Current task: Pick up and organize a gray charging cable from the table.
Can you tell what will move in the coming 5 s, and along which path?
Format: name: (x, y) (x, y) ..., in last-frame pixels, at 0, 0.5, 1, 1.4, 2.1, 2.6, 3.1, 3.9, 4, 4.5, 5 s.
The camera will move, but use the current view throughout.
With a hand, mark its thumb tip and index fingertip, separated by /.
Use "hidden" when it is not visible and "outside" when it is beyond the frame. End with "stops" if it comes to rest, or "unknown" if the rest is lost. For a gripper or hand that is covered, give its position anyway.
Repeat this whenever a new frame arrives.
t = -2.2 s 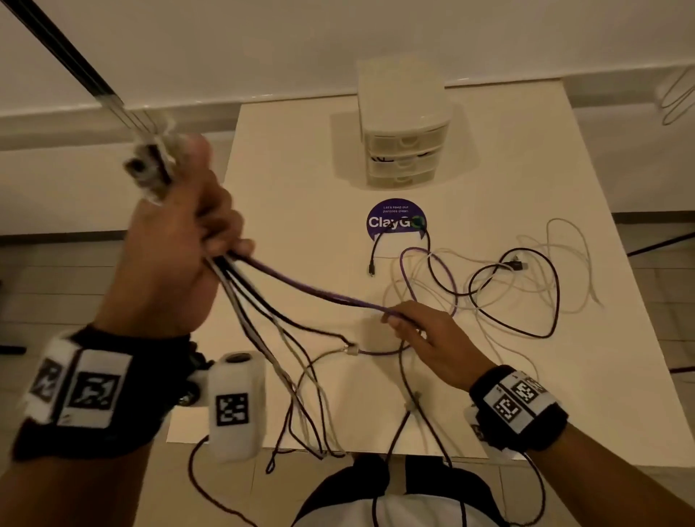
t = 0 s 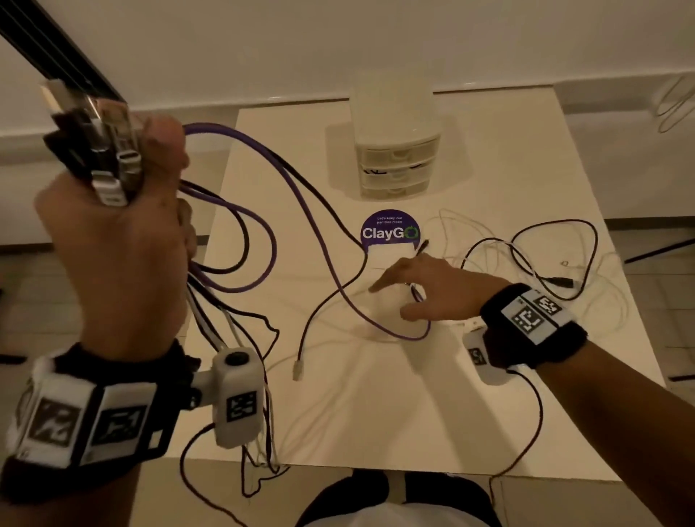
bundle of mixed cables: hidden hidden hidden (311, 321) (307, 349) (305, 359) (303, 366) (315, 351) (311, 348) (287, 337) (330, 332)
black charging cable: (519, 248) (519, 248) (519, 248) (519, 248) (519, 248) (519, 248) (519, 248) (519, 248) (479, 248) (409, 242) (487, 221)

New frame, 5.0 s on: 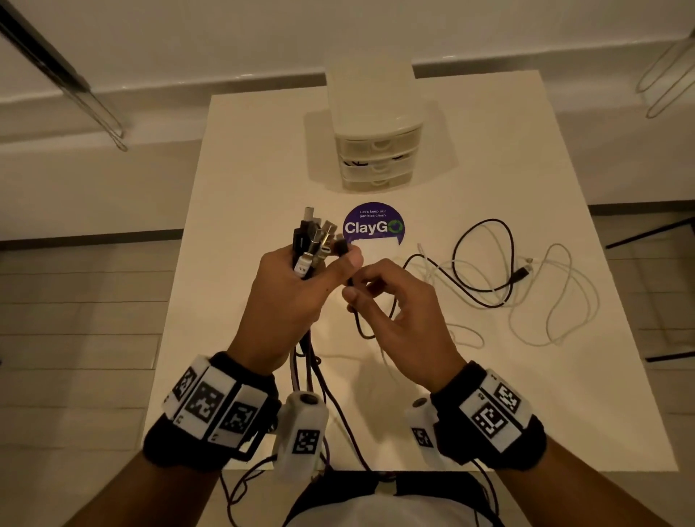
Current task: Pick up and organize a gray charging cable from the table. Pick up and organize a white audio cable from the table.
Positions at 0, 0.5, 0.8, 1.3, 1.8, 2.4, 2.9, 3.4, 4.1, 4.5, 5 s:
bundle of mixed cables: (305, 342) (300, 309) (319, 305) (284, 273) (255, 313) (184, 265) (334, 280) (211, 283) (276, 345) (285, 356) (286, 354)
black charging cable: (456, 277) (467, 255) (452, 238) (426, 240) (349, 236) (306, 184) (360, 180) (328, 62) (329, 322) (354, 393) (304, 404)
thin white cable: (505, 299) (505, 299) (505, 299) (505, 299) (505, 299) (505, 299) (505, 299) (498, 248) (459, 266) stops
left hand: (349, 253)/(349, 251) (288, 213)/(281, 241) (355, 225)/(350, 230) (270, 180)/(280, 198) (333, 216)/(315, 213) (120, 161)/(139, 185) (385, 248)/(365, 265) (230, 179)/(231, 225) (342, 260)/(335, 278) (343, 260)/(342, 289) (340, 260)/(313, 297)
right hand: (349, 288)/(349, 286) (368, 269)/(360, 267) (356, 267)/(355, 269) (342, 310)/(354, 321) (365, 239)/(360, 235) (414, 243)/(407, 241) (371, 241)/(362, 229) (399, 210)/(402, 219) (374, 315)/(359, 323) (314, 446)/(310, 432) (312, 383)/(327, 351)

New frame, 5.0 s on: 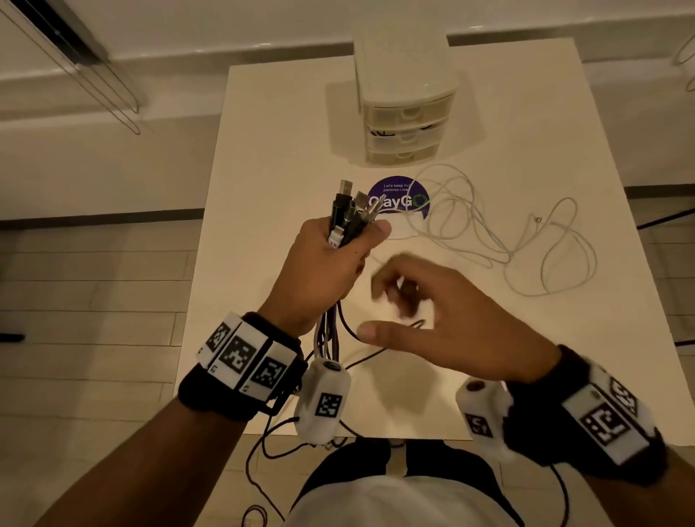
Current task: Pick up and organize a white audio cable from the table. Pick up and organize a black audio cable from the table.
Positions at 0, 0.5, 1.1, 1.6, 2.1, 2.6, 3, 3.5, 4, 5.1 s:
bundle of mixed cables: (328, 315) (337, 289) (340, 305) (333, 310) (342, 312) (340, 285) (268, 263) (314, 334) (272, 322) (232, 294)
black charging cable: (375, 346) (361, 332) (407, 340) (414, 340) (410, 358) (403, 346) (376, 314) (396, 375) (332, 349) (344, 348)
thin white cable: (494, 239) (494, 239) (494, 239) (512, 253) (524, 263) (507, 244) (487, 273) (451, 260) (431, 281) (427, 244)
left hand: (380, 223)/(357, 257) (358, 192)/(343, 224) (374, 221)/(353, 243) (356, 195)/(367, 225) (366, 202)/(377, 223) (343, 191)/(351, 208) (301, 149)/(275, 167) (394, 254)/(382, 274) (340, 217)/(319, 194) (260, 177)/(254, 211)
right hand: (360, 338)/(371, 311) (361, 330)/(347, 343) (397, 272)/(387, 273) (383, 244)/(377, 238) (403, 220)/(396, 200) (373, 275)/(374, 260) (414, 290)/(424, 313) (401, 259)/(395, 277) (406, 276)/(410, 295) (484, 257)/(482, 292)

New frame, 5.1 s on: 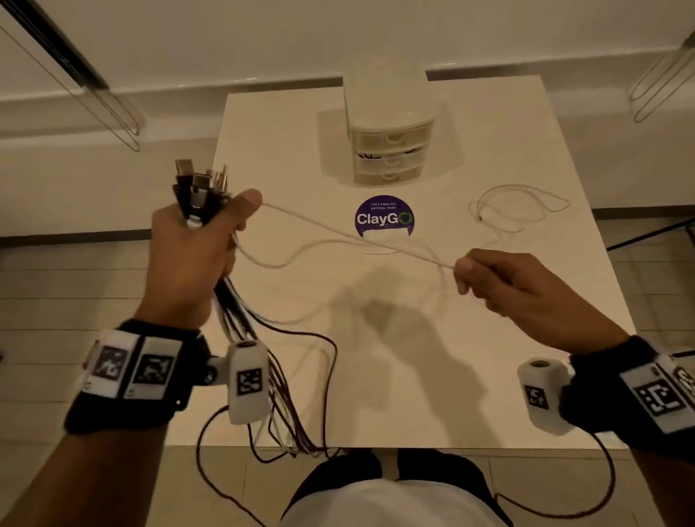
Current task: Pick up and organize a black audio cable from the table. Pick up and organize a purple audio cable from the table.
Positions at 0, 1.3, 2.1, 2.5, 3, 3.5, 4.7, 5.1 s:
bundle of mixed cables: (228, 296) (317, 344) (266, 323) (258, 328) (174, 288) (249, 306) (304, 312) (339, 281)
black charging cable: (331, 348) (371, 391) (337, 368) (317, 382) (285, 350) (314, 383) (352, 391) hidden
thin white cable: (407, 252) (421, 318) (353, 346) (304, 354) (281, 357) (305, 419) (381, 371) hidden
left hand: (256, 191)/(251, 220) (410, 275)/(387, 298) (352, 266)/(329, 284) (335, 249)/(315, 276) (161, 153)/(137, 181) (305, 200)/(264, 227) (365, 217)/(323, 247) (386, 179)/(340, 209)
right hand: (457, 262)/(458, 295) (406, 272)/(410, 295) (310, 442)/(322, 457) (372, 331)/(376, 322) (335, 324)/(319, 313) (377, 437)/(351, 396) (393, 307)/(375, 244) (304, 336)/(316, 361)

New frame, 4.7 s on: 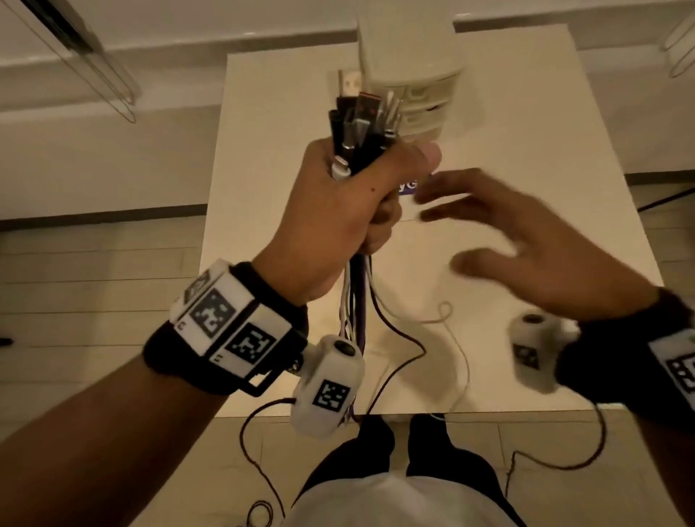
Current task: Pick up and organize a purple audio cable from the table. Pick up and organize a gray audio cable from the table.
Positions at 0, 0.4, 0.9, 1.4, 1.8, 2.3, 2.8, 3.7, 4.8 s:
bundle of mixed cables: (356, 266) (389, 235) (417, 264) (424, 248) (442, 281) (509, 316) (481, 188) (396, 247) (565, 62)
left hand: (421, 158)/(381, 189) (449, 111)/(402, 144) (497, 167)/(450, 190) (493, 120)/(418, 167) (524, 189)/(464, 200) (539, 246)/(586, 259) (532, 28)/(519, 62) outside/(457, 38) outside/(523, 29)
right hand: (444, 262)/(422, 196) (344, 299)/(359, 323) (369, 296)/(388, 325) (379, 296)/(422, 329) (441, 336)/(428, 294) (550, 121)/(477, 165) (548, 62)/(432, 112) (502, 260)/(466, 265) outside

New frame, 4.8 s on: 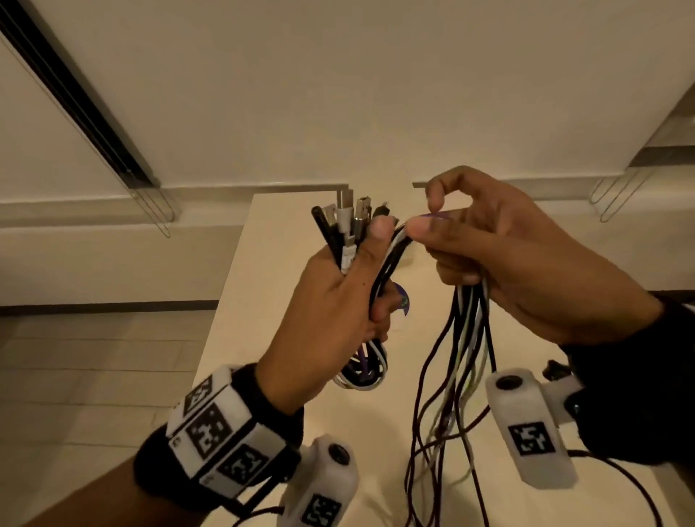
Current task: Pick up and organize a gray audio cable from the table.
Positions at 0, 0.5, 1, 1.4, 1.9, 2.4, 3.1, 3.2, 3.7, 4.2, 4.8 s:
bundle of mixed cables: (407, 288) (378, 294) (359, 265) (278, 225) (282, 242) (298, 252) (279, 310) (307, 338) (363, 388) (344, 377) (365, 347)
left hand: (383, 219)/(399, 261) (431, 252)/(428, 250) (403, 209)/(407, 225) (318, 103)/(270, 145) (293, 125)/(243, 176) (320, 146)/(271, 191) (324, 233)/(293, 263) (364, 291)/(337, 310) (417, 410)/(411, 393) (369, 399)/(349, 399) (399, 352)/(411, 345)
right hand: (420, 224)/(431, 210) (348, 161)/(352, 167) (355, 183)/(386, 120) (348, 401)/(386, 429) (433, 385)/(392, 368) (423, 357)/(405, 318) (387, 419)/(397, 429) (387, 424)/(387, 416) (398, 379)/(395, 382) (384, 394)/(399, 396) (401, 280)/(400, 289)

